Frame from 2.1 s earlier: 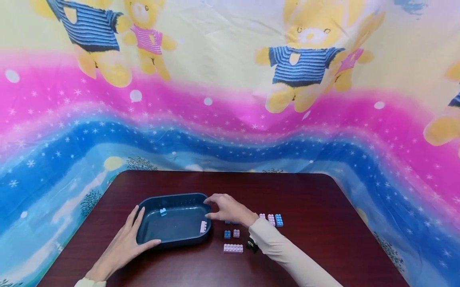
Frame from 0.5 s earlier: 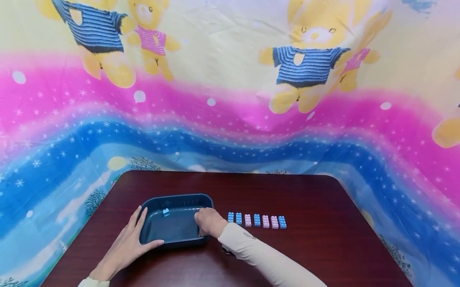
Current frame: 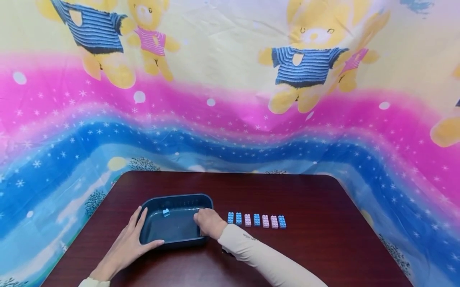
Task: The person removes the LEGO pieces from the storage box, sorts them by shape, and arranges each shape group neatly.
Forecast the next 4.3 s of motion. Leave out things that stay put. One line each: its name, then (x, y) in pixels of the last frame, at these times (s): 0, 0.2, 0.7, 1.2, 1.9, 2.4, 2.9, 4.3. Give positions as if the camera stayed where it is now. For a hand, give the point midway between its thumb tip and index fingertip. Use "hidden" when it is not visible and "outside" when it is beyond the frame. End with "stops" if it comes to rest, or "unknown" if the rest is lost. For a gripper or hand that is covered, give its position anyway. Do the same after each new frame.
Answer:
pink rectangular LEGO brick: hidden hidden hidden hidden (200, 223) (208, 215) (230, 204) (279, 217)

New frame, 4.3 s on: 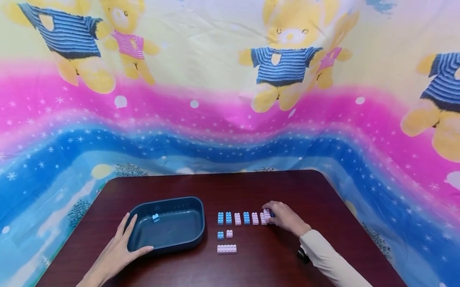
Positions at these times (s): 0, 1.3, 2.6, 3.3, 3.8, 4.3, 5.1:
pink rectangular LEGO brick: (267, 214) (278, 217) hidden (277, 217) stops
right hand: (268, 215) (279, 217) (238, 202) (192, 209) (172, 213) (162, 215) (152, 220)

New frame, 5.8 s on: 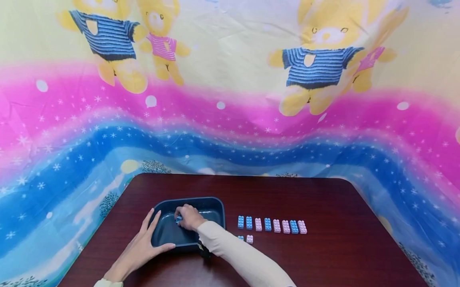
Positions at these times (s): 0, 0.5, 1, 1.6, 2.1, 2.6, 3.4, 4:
small blue square LEGO brick: (180, 219) (182, 222) (181, 223) (190, 225) (207, 225) (219, 225) (251, 233) (262, 239)

